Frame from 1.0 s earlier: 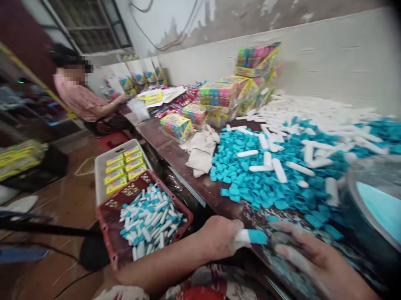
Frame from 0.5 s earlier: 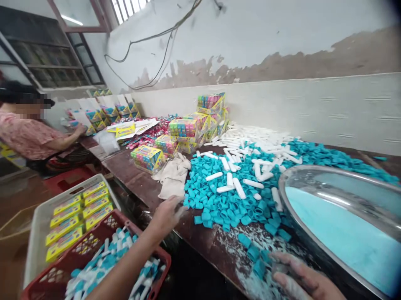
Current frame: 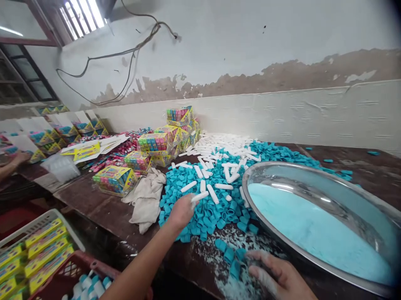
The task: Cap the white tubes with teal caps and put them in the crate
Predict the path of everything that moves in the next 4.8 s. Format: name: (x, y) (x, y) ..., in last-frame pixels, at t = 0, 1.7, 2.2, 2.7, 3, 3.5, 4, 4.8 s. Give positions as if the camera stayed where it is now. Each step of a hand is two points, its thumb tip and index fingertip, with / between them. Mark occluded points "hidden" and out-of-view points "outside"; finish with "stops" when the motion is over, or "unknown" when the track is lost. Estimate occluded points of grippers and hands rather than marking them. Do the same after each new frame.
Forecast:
white tube: (200, 197) hidden (286, 218) (289, 217) (304, 219) (301, 214) (249, 219) (206, 245)
right hand: (248, 264)/(241, 255) (300, 222)/(293, 227) (296, 225)/(288, 223) (300, 226)/(294, 224) (314, 226)/(309, 225) (329, 230)/(301, 205) (332, 234)/(320, 219) (232, 261)/(230, 252)

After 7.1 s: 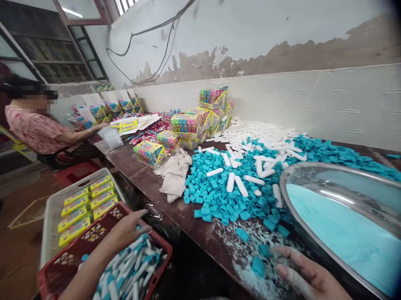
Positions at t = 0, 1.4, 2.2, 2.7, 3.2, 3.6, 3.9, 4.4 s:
white tube: (231, 182) (336, 233) (325, 232) (318, 232) (334, 241) (342, 231) (339, 226) (336, 225)
left hand: (148, 228)/(149, 216) (234, 246)/(234, 233) unknown

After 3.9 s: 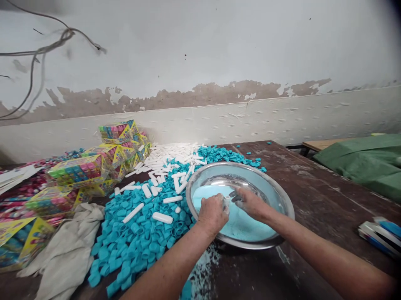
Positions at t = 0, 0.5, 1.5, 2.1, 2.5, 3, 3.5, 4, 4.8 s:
white tube: (226, 203) (223, 204) (148, 280) (168, 281) (177, 287) (182, 282) outside hidden hidden
white tube: (162, 217) (162, 217) (162, 217) (162, 217) (162, 217) (162, 217) (162, 217) (162, 217) (178, 249)
teal cap: (170, 266) (170, 266) (170, 266) (169, 263) (178, 277) (181, 277) (170, 297) hidden hidden
left hand: (225, 204)/(224, 205) (221, 201)/(220, 204) (139, 273)/(144, 276) (158, 286)/(162, 288) (175, 299)/(168, 296) (169, 292)/(171, 285) outside outside (173, 254)/(173, 264)
right hand: (237, 207)/(227, 203) (236, 217)/(222, 205) (168, 263)/(167, 262) (167, 260)/(170, 258) (178, 282)/(176, 283) (184, 282)/(179, 279) outside (181, 284)/(178, 268) (177, 259)/(173, 247)

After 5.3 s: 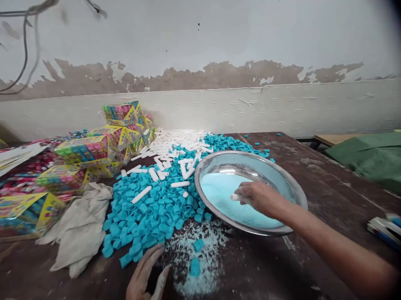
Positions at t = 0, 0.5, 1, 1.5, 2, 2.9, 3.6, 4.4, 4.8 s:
white tube: (236, 197) hidden hidden hidden (230, 198) (229, 180) (158, 253) (165, 262) (188, 270)
teal cap: (195, 267) (195, 267) (195, 267) (195, 267) (195, 267) (195, 267) (195, 267) (194, 271) (202, 255)
left hand: (164, 269)/(164, 250) (164, 265)/(164, 249) (163, 264)/(165, 249) (163, 265)/(164, 250) (177, 245)/(180, 230) (226, 187)/(228, 185) (166, 256)/(169, 253) (168, 270)/(170, 273) (186, 286)/(186, 293)
right hand: (237, 198)/(242, 206) (233, 207)/(228, 210) (237, 205)/(233, 211) (238, 201)/(234, 206) (235, 201)/(232, 201) (236, 186)/(229, 184) (227, 244)/(221, 242) (194, 274)/(194, 275) (205, 254)/(206, 256)

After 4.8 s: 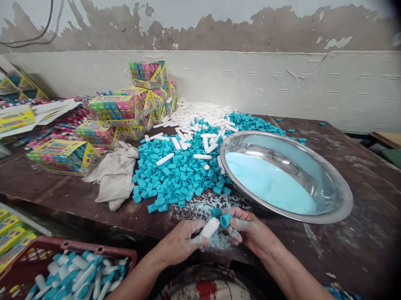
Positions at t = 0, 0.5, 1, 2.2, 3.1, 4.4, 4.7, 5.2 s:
white tube: (209, 229) (201, 230) (177, 214) (169, 213) (175, 215) (202, 222) (205, 229) (208, 235)
teal cap: (225, 221) (231, 220) (208, 198) hidden hidden hidden hidden hidden
teal cap: hidden hidden hidden hidden (199, 205) (210, 215) (218, 216) (219, 230)
left hand: (210, 240)/(208, 246) (201, 239)/(199, 245) (182, 218)/(183, 223) (173, 215)/(179, 207) (178, 219)/(184, 216) (206, 227)/(207, 227) (205, 239)/(205, 243) (217, 247)/(207, 243)
right hand: (232, 220)/(230, 222) (232, 221)/(232, 225) (213, 200)/(213, 203) (190, 197)/(190, 195) (204, 205)/(196, 196) (216, 219)/(208, 217) (222, 217)/(220, 219) (221, 233)/(224, 235)

